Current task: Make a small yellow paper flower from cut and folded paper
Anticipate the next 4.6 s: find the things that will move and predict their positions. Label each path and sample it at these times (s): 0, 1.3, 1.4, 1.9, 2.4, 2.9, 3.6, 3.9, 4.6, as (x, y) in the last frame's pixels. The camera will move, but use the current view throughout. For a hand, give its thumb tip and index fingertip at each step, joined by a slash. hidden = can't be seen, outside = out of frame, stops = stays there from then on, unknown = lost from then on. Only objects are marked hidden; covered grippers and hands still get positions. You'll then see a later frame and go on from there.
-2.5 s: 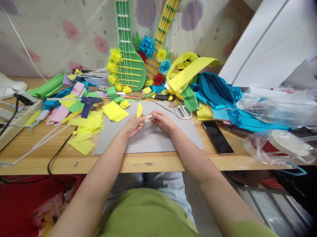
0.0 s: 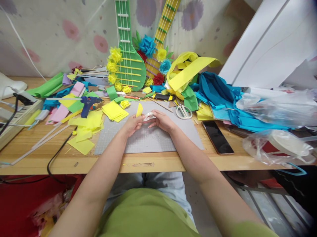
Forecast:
right hand: (152, 112)/(150, 115) (152, 118)/(154, 118) (152, 118)/(154, 118) (151, 119)/(153, 118) (152, 117)/(154, 117) (151, 117)/(154, 117) (145, 119)/(150, 119) stops

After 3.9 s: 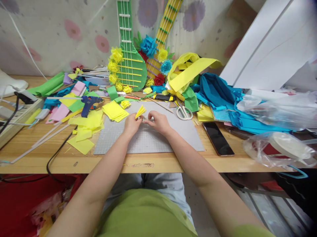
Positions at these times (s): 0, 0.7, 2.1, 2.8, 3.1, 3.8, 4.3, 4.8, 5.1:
folded yellow paper piece: (140, 112) (139, 111) (147, 114) (147, 116) stops
small white tape roll: (148, 120) (150, 118) (155, 112) (153, 111) (153, 111) (156, 111) stops
left hand: (143, 118)/(142, 118) (142, 118)/(142, 117) (150, 119)/(154, 123) (146, 118)/(149, 122) (147, 118)/(150, 122) (148, 114)/(152, 120) (149, 115)/(150, 117) stops
right hand: (144, 120)/(149, 120) (145, 119)/(149, 116) (150, 114)/(152, 107) (149, 115)/(150, 106) (150, 114)/(150, 106) (150, 113)/(155, 107) stops

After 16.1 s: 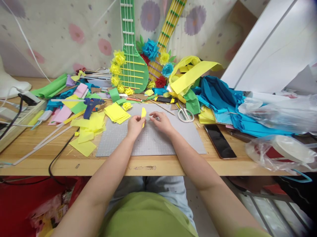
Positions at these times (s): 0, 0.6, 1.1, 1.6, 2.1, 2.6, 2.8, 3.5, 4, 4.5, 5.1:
folded yellow paper piece: (144, 116) (143, 112) (140, 111) (136, 110) (138, 110) (140, 111) (139, 111) (136, 109) (136, 109) (136, 115) (137, 115)
small white tape roll: (154, 120) (141, 118) (141, 118) (141, 118) (141, 118) (141, 118) (141, 118) (141, 118) (142, 121) hidden hidden
white-handled scissors: (184, 114) (183, 114) (183, 113) (194, 116) (165, 113) (159, 114) (158, 114) (174, 112) (178, 115) stops
left hand: (145, 117)/(144, 120) (144, 117)/(142, 117) (141, 114)/(140, 115) (137, 113)/(137, 113) (139, 113)/(137, 114) (141, 114)/(138, 115) (140, 114)/(138, 115) (137, 112)/(136, 113) (138, 112)/(136, 113) (137, 113)/(137, 114) (138, 114)/(138, 115)
right hand: (151, 119)/(149, 116) (176, 112)/(176, 111) (184, 114)/(186, 115) (191, 118)/(191, 117) (165, 120)/(167, 112) (160, 117)/(163, 111) (159, 117)/(164, 111) (177, 114)/(179, 112) (148, 120)/(149, 117) (147, 120)/(148, 114) (147, 115)/(150, 116)

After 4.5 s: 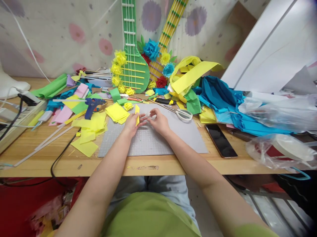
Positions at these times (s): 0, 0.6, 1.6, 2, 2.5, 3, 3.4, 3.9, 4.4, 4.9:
folded yellow paper piece: (137, 115) (138, 115) (140, 114) (141, 111) (143, 112) (144, 113) (143, 115) (141, 118) (140, 117) (139, 120)
left hand: (139, 113)/(139, 114) (140, 113)/(140, 115) (140, 111)/(138, 114) (140, 112)/(138, 115) (143, 112)/(141, 115) (145, 113)/(144, 113) (145, 113)/(144, 113) (143, 111)/(145, 115) (145, 113)/(144, 114) (139, 109)/(140, 111)
right hand: (148, 119)/(150, 114) (148, 115)/(152, 116) (146, 114)/(148, 112) (143, 116)/(143, 117) (143, 115)/(143, 116) (143, 116)/(145, 117) (143, 117)/(144, 119) (140, 121)/(143, 123) (141, 122)/(144, 126) (141, 124)/(142, 127)

